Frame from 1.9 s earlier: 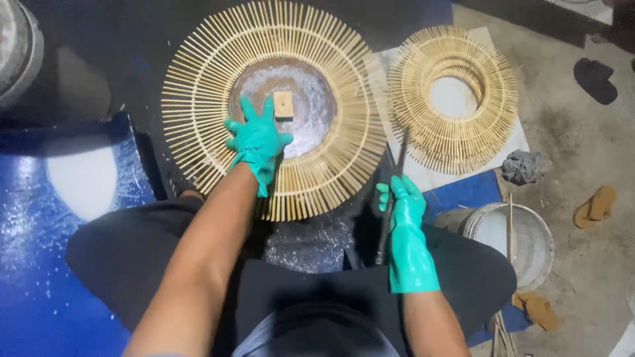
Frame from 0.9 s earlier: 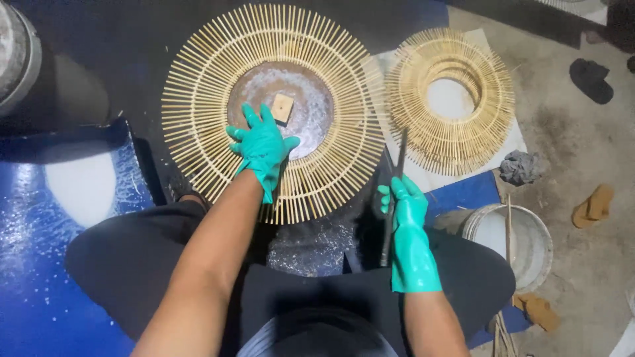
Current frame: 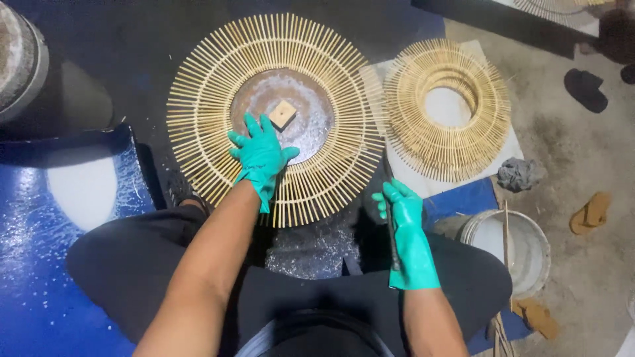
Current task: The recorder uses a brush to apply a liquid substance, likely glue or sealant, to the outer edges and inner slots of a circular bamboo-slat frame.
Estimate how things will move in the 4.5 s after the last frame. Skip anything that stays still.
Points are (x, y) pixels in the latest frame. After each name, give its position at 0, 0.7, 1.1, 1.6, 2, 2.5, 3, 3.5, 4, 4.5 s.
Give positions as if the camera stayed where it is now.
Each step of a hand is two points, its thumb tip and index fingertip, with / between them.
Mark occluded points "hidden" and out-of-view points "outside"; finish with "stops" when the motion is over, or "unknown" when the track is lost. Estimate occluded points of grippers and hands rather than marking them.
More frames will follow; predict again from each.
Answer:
left hand: (298, 152)/(259, 115) (292, 153)/(264, 118) (297, 153)/(265, 121) (294, 152)/(268, 120) (297, 155)/(266, 120) (300, 155)/(269, 121) (296, 156)/(268, 119) (301, 155)/(270, 117) (296, 158)/(273, 115) (295, 153)/(275, 113)

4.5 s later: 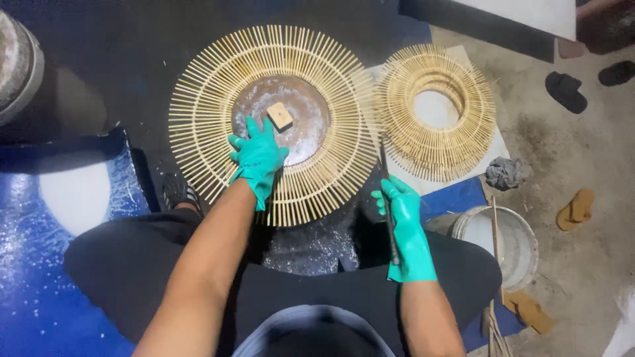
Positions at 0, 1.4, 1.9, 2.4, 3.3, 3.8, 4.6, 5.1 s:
large circular bamboo-slat frame: (276, 125) hidden hidden hidden (266, 116) (265, 117) (272, 126) (273, 128)
long dark rod tool: (388, 200) (373, 201) (379, 203) (382, 200) (371, 205) (370, 205) (376, 204) (380, 204)
round turntable with wooden centre block: (280, 118) hidden hidden hidden (267, 122) (266, 122) (278, 118) (276, 124)
right hand: (383, 181)/(382, 176) (377, 188)/(380, 182) (379, 189)/(381, 182) (381, 188)/(382, 181) (372, 189)/(373, 183) (372, 189)/(374, 184) (383, 189)/(376, 189) (380, 188)/(377, 182)

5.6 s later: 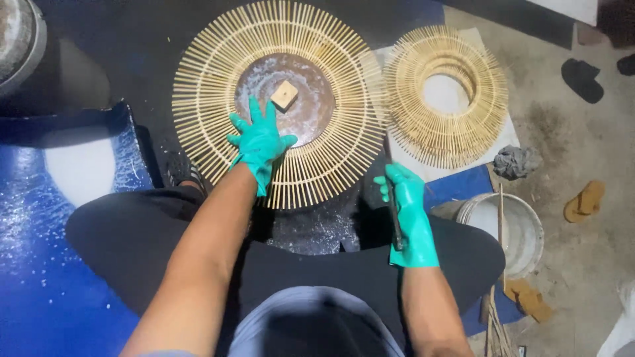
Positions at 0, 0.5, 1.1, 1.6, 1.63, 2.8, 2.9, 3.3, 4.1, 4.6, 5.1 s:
left hand: (296, 143)/(270, 102) (295, 140)/(267, 101) (300, 142)/(268, 103) (296, 146)/(266, 107) (294, 146)/(267, 107) (263, 147)/(261, 100) (262, 147)/(262, 100) (259, 146)/(263, 99) (272, 151)/(264, 106) (277, 154)/(264, 109) (290, 153)/(265, 116)
right hand: (391, 167)/(389, 161) (391, 166)/(391, 160) (389, 169)/(389, 163) (389, 169)/(388, 165) (389, 169)/(388, 164) (397, 171)/(397, 164) (400, 175)/(399, 167) (398, 177)/(397, 170) (370, 162)/(373, 159) stops

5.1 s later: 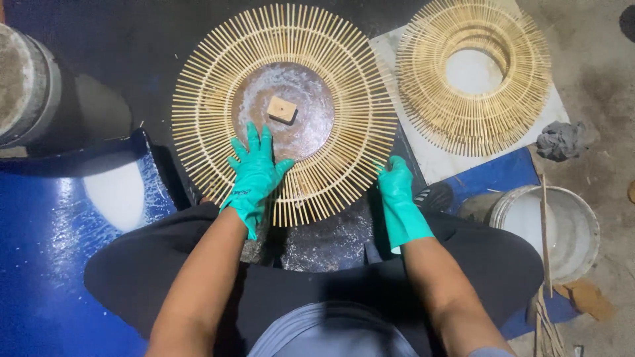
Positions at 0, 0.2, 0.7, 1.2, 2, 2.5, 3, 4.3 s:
left hand: (292, 164)/(263, 128) (291, 164)/(263, 128) (288, 164)/(261, 127) (282, 160)/(253, 117) (293, 155)/(253, 122) (279, 153)/(248, 114) (288, 153)/(249, 111) (296, 109)/(294, 95)
right hand: (380, 164)/(387, 159) (383, 160)/(393, 154) (383, 163)/(392, 157) (382, 167)/(390, 161) (379, 169)/(386, 165) (376, 168)/(383, 164) (384, 160)/(380, 156) (390, 132)/(377, 131)

